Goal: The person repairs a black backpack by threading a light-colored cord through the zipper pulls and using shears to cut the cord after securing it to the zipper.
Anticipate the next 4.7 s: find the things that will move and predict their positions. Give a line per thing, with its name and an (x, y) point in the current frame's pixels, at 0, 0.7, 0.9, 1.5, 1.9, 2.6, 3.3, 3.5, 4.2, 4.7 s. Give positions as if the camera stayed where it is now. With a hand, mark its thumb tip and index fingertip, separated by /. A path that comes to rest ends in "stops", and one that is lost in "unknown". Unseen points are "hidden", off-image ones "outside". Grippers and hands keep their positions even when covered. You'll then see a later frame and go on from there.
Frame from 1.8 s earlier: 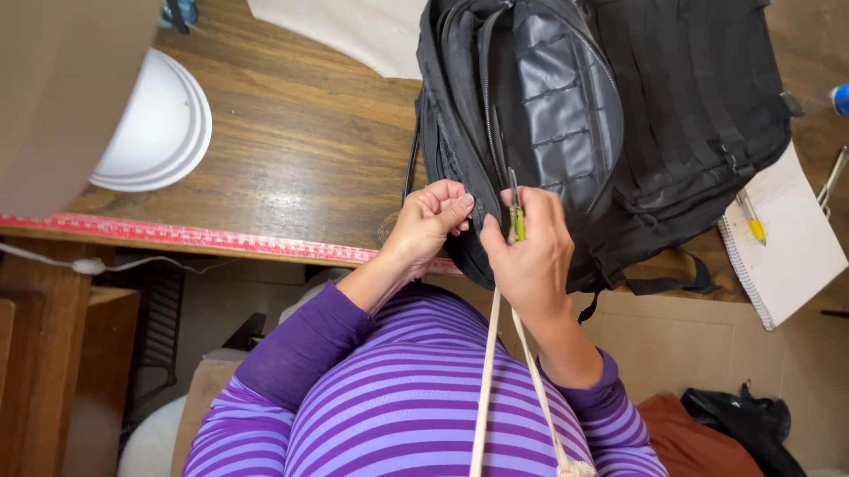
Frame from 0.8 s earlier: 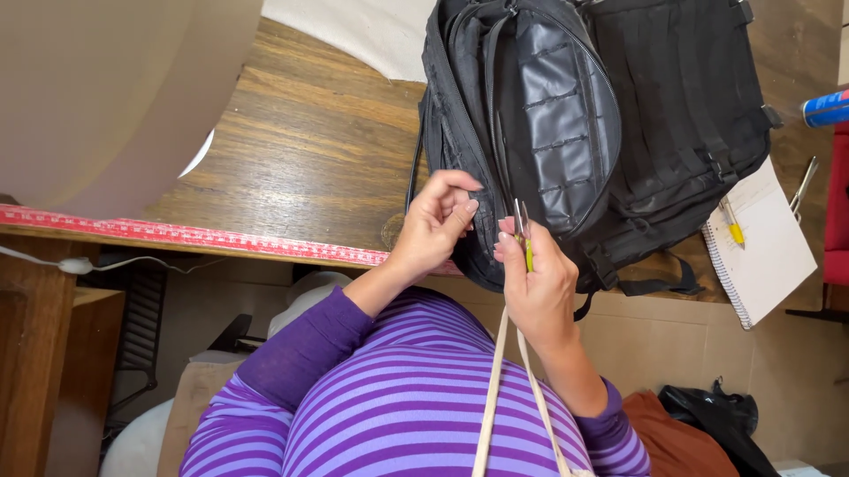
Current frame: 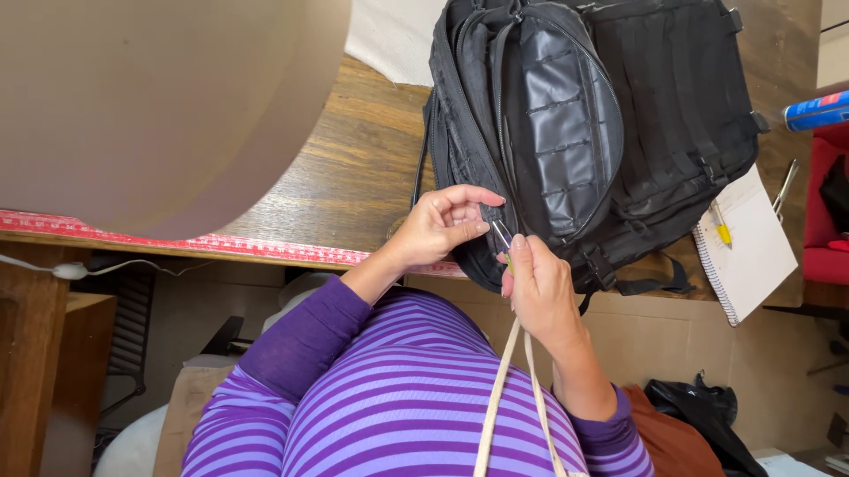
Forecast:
yellow-handled thread snips: (508, 252) (504, 234) (501, 231) (508, 243) (508, 242) (509, 244) (501, 240) (497, 236) (507, 248) (531, 209)
left hand: (490, 227)/(500, 198) (485, 223)/(487, 182) (484, 222)/(482, 178) (478, 212)/(466, 178) (477, 212)/(466, 180) (476, 213)/(468, 185) (477, 213)/(468, 188) (477, 211)/(471, 188) (478, 213)/(473, 188) (473, 212)/(464, 194)
right hand: (521, 237)/(502, 262) (512, 224)/(496, 251) (505, 224)/(491, 253) (507, 219)/(498, 254) (507, 220)/(498, 257) (507, 221)/(497, 258) (500, 217)/(491, 253) (498, 213)/(488, 250) (511, 224)/(496, 259) (506, 215)/(513, 222)

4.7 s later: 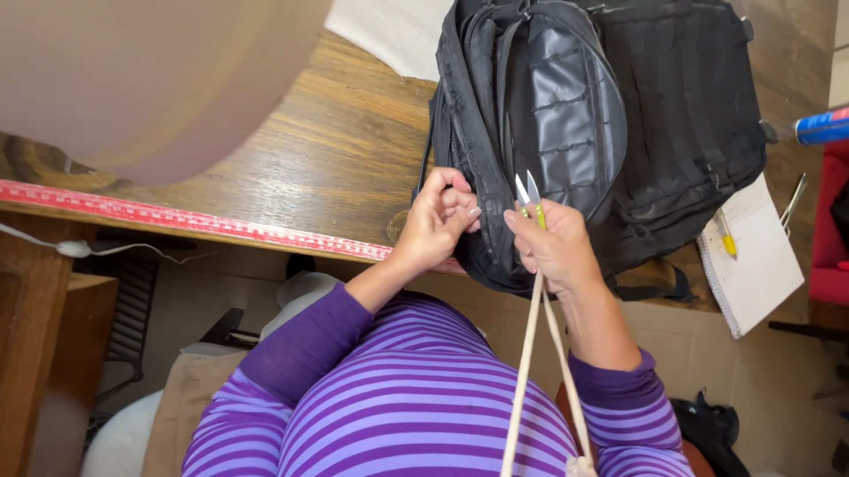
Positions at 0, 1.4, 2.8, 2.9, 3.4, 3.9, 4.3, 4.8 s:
yellow-handled thread snips: (533, 207) (543, 221) (506, 264) stops
black backpack: (597, 143) (614, 152) (585, 139) stops
left hand: (475, 208)/(467, 189) (485, 224)/(492, 225) (479, 225)/(485, 228) stops
right hand: (508, 213)/(515, 220) (518, 220)/(526, 216) (497, 233)/(483, 255) (498, 232)/(486, 259) (501, 235)/(488, 258) (498, 233)/(484, 256) (496, 232)/(485, 256) (492, 228)/(484, 256)

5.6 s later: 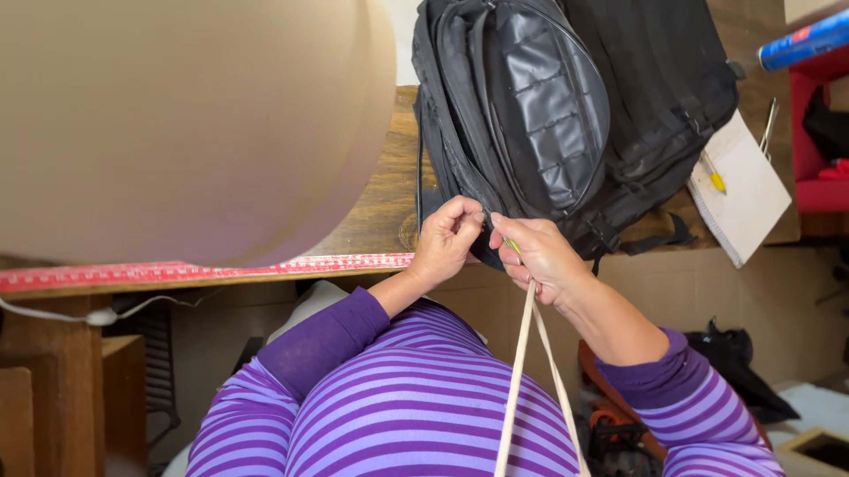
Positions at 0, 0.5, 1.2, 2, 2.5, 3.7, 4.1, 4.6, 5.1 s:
yellow-handled thread snips: (509, 242) (519, 258) (531, 234) (504, 252) (540, 262) (543, 222) (544, 238) (552, 208) (555, 239)
left hand: (479, 216)/(482, 221) (470, 215)/(475, 218) (483, 215)/(479, 217) (484, 213)/(488, 213) (485, 214)/(486, 216) (484, 219)/(481, 219) (493, 217)/(489, 213) (498, 214)/(497, 214) (491, 213)/(489, 200)
right hand: (494, 214)/(491, 242) (507, 228)/(496, 254) (504, 244)/(522, 220) (488, 242)/(488, 240) (521, 244)/(517, 244) (506, 229)/(538, 214) (511, 225)/(533, 225) (523, 214)/(532, 200) (523, 236)/(536, 213)

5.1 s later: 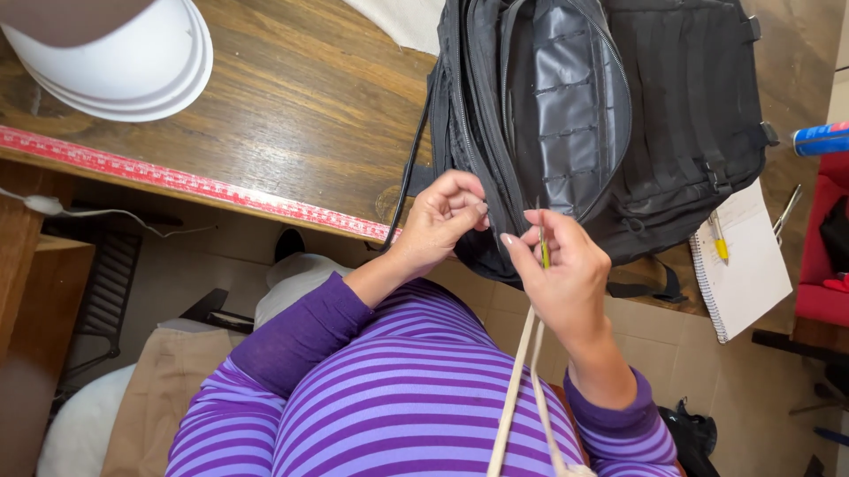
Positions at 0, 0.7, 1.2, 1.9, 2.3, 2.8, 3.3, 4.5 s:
yellow-handled thread snips: (544, 246) (548, 265) (550, 238) (550, 243) (549, 240) (537, 258) (537, 258) (532, 266)
left hand: (485, 206)/(486, 192) (496, 228)/(501, 195) (437, 251)/(442, 223) (493, 226)/(500, 190) (498, 227)/(507, 191) stops
right hand: (511, 236)/(531, 214) (533, 255)/(528, 246) (557, 270)/(555, 269) (540, 237)/(543, 247) (539, 239)/(547, 253) (535, 226)/(526, 259) (522, 226)/(519, 267) (523, 229)/(507, 264)

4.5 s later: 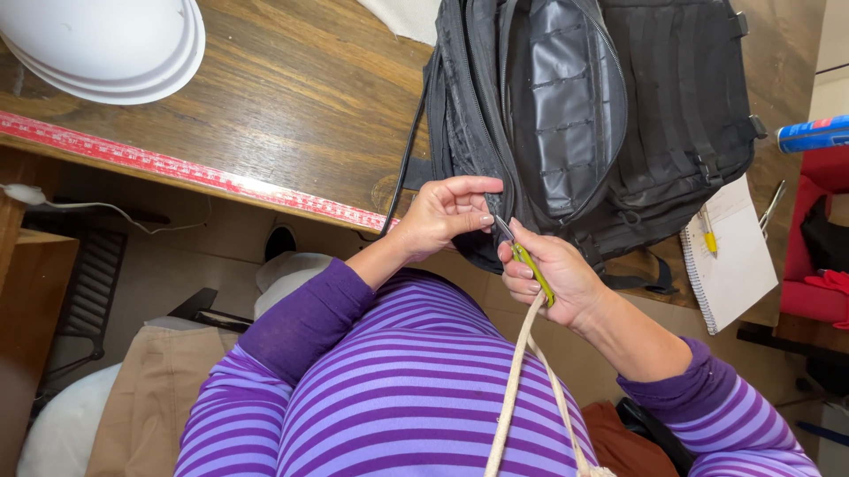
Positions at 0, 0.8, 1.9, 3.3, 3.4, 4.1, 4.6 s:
yellow-handled thread snips: (524, 257) (520, 253) (526, 244) (522, 250) (523, 245) (520, 245) (517, 239)
right hand: (515, 220)/(499, 256) (505, 215)/(503, 258) (510, 206)/(504, 252) (509, 210)/(499, 253) (512, 209)/(499, 250) (499, 209)/(496, 247) (498, 202)/(496, 245)

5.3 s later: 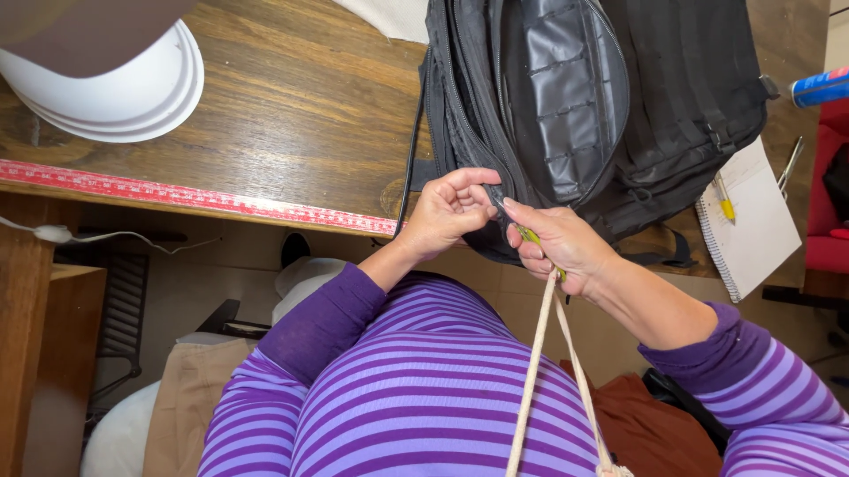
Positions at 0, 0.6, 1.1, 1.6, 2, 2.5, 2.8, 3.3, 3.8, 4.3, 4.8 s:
yellow-handled thread snips: (528, 235) (511, 205) (536, 195) (549, 183) (537, 158) (529, 165) (527, 164) (513, 173) (519, 158) (514, 199) (500, 151)
black backpack: (592, 109) (596, 109) (610, 117) (615, 100) (613, 75) (604, 85) (607, 74) (606, 65) (605, 70) (605, 70) (596, 71)
left hand: (494, 212)/(498, 175) (488, 209)/(488, 191) (489, 209)/(488, 210) (480, 191)/(487, 182) (474, 172)/(483, 163) (467, 177)/(474, 169) (481, 169)/(479, 162) (470, 165)/(466, 162) stops
right hand: (506, 200)/(510, 244) (488, 202)/(494, 234) (510, 193)/(517, 215) (523, 178)/(523, 195) (509, 153)/(510, 160) (496, 156)/(504, 166) (491, 160)/(504, 169) (483, 164)/(490, 160) (491, 157)/(503, 159) (520, 168)/(478, 178) (464, 137)/(495, 124)

